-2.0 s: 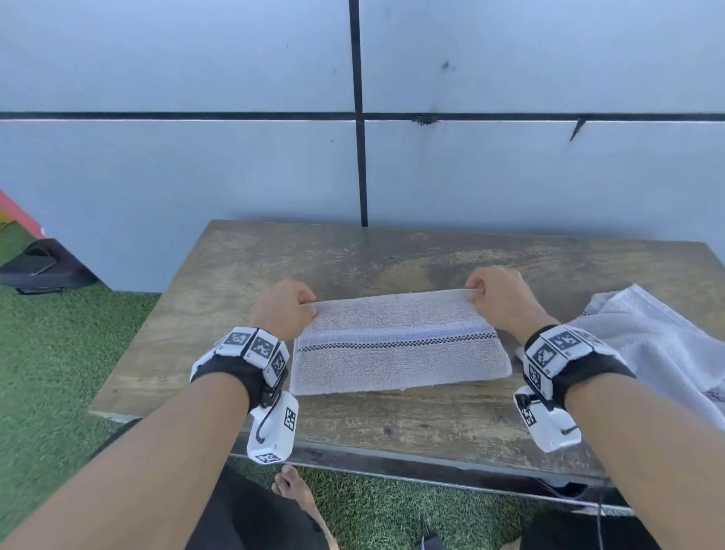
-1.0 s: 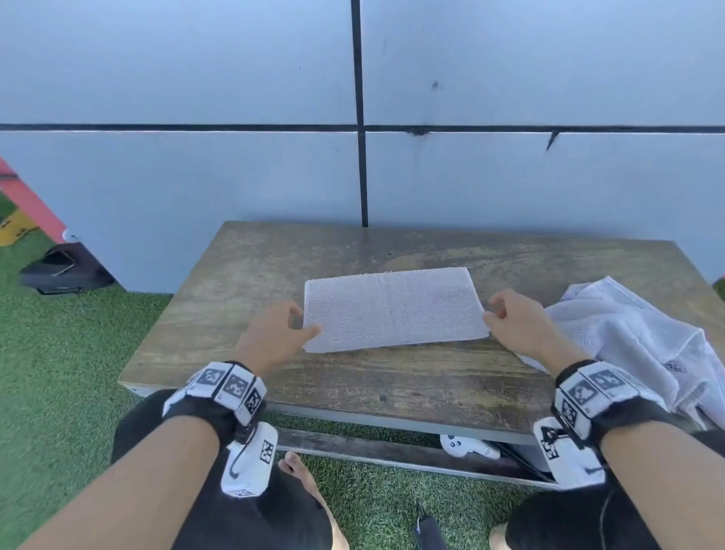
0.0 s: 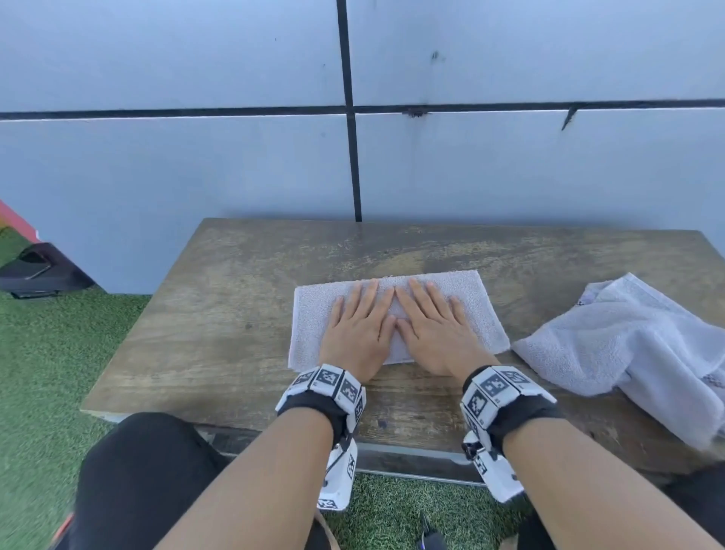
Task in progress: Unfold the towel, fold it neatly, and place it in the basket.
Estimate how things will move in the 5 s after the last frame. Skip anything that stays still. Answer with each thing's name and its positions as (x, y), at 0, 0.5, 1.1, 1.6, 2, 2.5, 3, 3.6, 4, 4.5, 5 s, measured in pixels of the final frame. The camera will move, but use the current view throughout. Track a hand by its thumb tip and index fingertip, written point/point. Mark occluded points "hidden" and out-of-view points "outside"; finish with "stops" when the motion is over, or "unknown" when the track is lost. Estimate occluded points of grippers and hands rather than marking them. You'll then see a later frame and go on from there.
pale towel with checkered stripe: (394, 318) (394, 318) (393, 323) (403, 341) (391, 351) (391, 351) (391, 351) (391, 350) (389, 345) (394, 332) (392, 324)
left hand: (391, 315)/(389, 285) (368, 322)/(357, 286) (379, 336)/(348, 310) (407, 355)/(395, 315) (370, 348)/(394, 318) (319, 361)/(362, 349) (337, 379)/(367, 361) (357, 352)/(356, 351) (354, 319)/(360, 344) (350, 313)/(340, 347) (358, 303)/(341, 321)
right hand: (400, 317)/(400, 287) (437, 316)/(441, 284) (444, 341)/(439, 324) (410, 354)/(402, 318) (417, 358)/(406, 323) (447, 367)/(410, 344) (449, 380)/(405, 354) (455, 384)/(406, 354) (420, 426)/(403, 348) (428, 330)/(423, 335) (424, 305)/(441, 319)

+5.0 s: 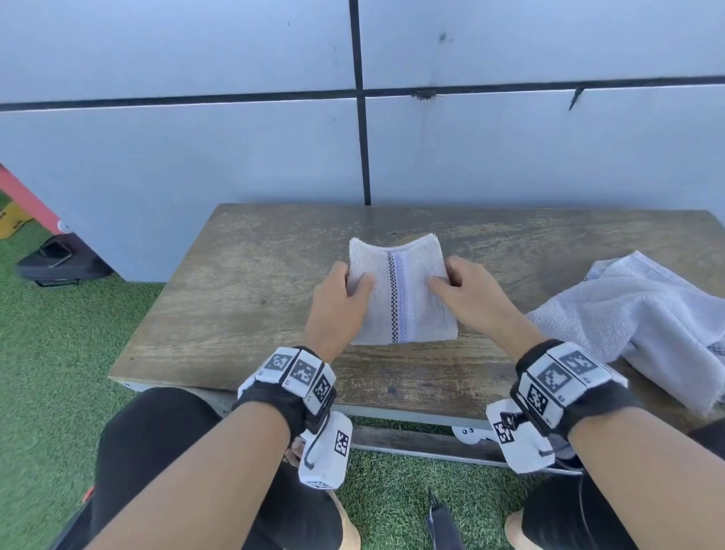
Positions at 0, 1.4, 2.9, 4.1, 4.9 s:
pale towel with checkered stripe: (401, 291) (399, 308) (413, 294) (417, 296) (413, 309)
left hand: (369, 276)/(352, 292) (395, 307)/(374, 294) (442, 338)/(445, 300) (450, 327)/(454, 309) (448, 342)/(451, 304)
right hand: (432, 278)/(449, 291) (443, 290)/(456, 272) (458, 316)/(460, 282) (441, 336)/(451, 284) (463, 328)/(452, 290)

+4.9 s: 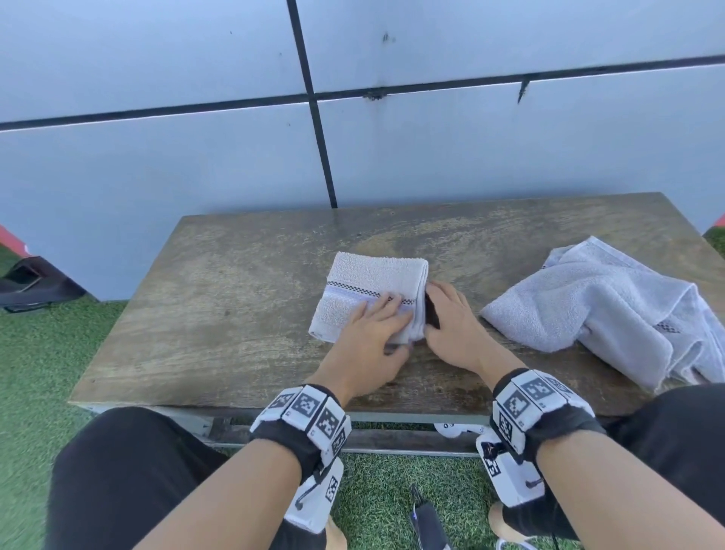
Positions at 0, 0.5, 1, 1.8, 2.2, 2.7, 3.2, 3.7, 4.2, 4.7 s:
pale towel with checkered stripe: (370, 295) (370, 295) (370, 295) (370, 295) (370, 295) (336, 315) outside outside (121, 547) outside
left hand: (409, 340)/(411, 301) (354, 284)/(359, 258) (355, 292)/(353, 262) (346, 313)/(340, 279) (349, 314)/(332, 309) (316, 291)/(311, 285) outside outside outside outside
right hand: (426, 325)/(414, 287) (369, 284)/(381, 253) (367, 291)/(387, 258) (400, 312)/(412, 278) (398, 317)/(430, 281) (369, 292)/(363, 274) outside outside (124, 529)/(134, 494) (97, 538)/(110, 518)

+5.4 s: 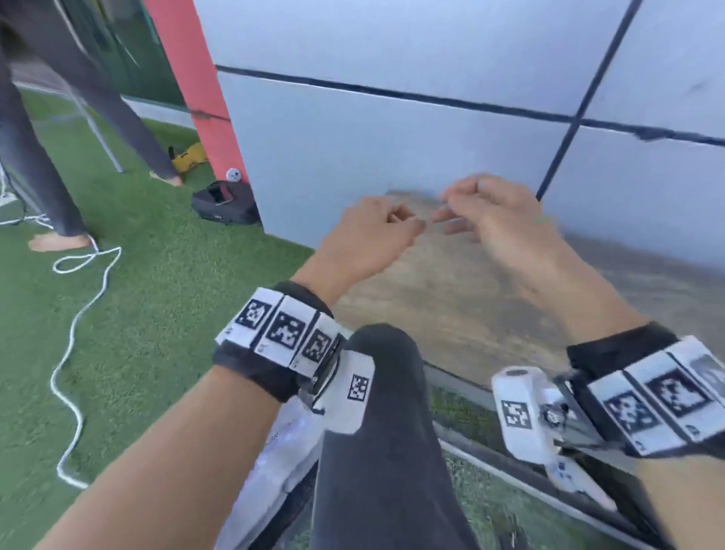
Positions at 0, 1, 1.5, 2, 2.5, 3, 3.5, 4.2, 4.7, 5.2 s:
pale towel with checkered stripe: hidden outside (680, 342) (651, 354) (686, 308) (634, 359) (658, 317) (673, 215) (666, 219) (688, 207)
left hand: (421, 221)/(417, 236) outside outside/(673, 252) (648, 347)/(662, 270) (674, 184)/(646, 197) (577, 332)/(552, 330) (628, 292)/(631, 293) (584, 178)/(584, 191) (563, 182)/(571, 192) (595, 149)/(595, 150)
right hand: (447, 196)/(437, 202) outside outside (686, 324)/(685, 339) outside (711, 354)/outside (676, 305)/(715, 323) outside outside outside

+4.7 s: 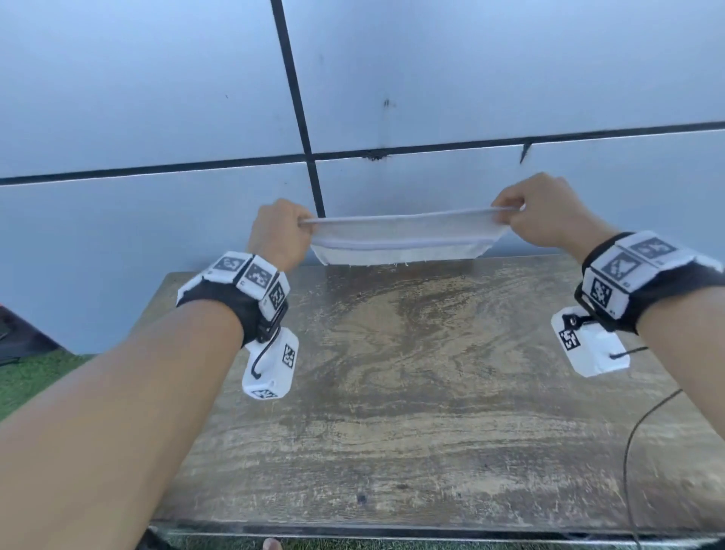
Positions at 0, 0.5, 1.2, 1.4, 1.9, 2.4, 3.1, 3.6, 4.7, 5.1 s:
pale towel with checkered stripe: (406, 239) (403, 233) (403, 294) (409, 296) (419, 399) (415, 386) (421, 398) (412, 360) (419, 381) (418, 379)
left hand: (298, 232)/(313, 240) (289, 202)/(296, 200) (301, 307)/(304, 310) (285, 297)/(282, 316) (311, 434)/(320, 441) (315, 363)/(305, 390) (303, 321)/(297, 344) (312, 273)/(304, 288) (424, 322)/(412, 310) (423, 295)/(414, 296)
right hand: (506, 216)/(493, 218) (511, 192)/(514, 196) (521, 302)/(524, 308) (541, 287)/(545, 296) (555, 436)/(561, 453) (505, 357)/(513, 368) (516, 307)/(525, 322) (482, 262)/(490, 273) (429, 318)/(421, 297) (440, 294)/(424, 288)

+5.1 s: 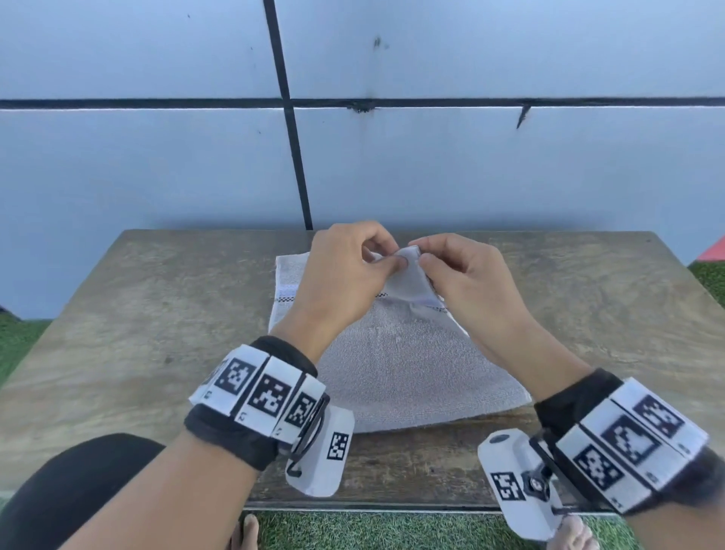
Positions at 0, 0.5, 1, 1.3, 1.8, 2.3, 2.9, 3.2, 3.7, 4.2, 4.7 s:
pale towel with checkered stripe: (397, 349) (401, 345) (401, 347) (402, 348) (400, 348) (403, 348) (409, 344) (411, 348) (418, 358) stops
left hand: (406, 259)/(397, 259) (412, 251)/(415, 252) (416, 257)/(416, 255) (417, 256)/(415, 256) (414, 259)/(413, 258) (420, 261)/(417, 266) (401, 291)/(396, 288) (363, 288)/(349, 300) (340, 348)/(340, 323) (314, 325)/(328, 298) (318, 307)/(316, 316)
right hand: (425, 259)/(408, 252) (425, 256)/(426, 250) (432, 251)/(430, 252) (433, 254)/(427, 255) (432, 256)/(423, 256) (423, 263)/(422, 259) (485, 240)/(481, 236) (500, 244)/(497, 244) (513, 258)/(510, 263) (512, 260)/(509, 264) (520, 259)/(517, 263)

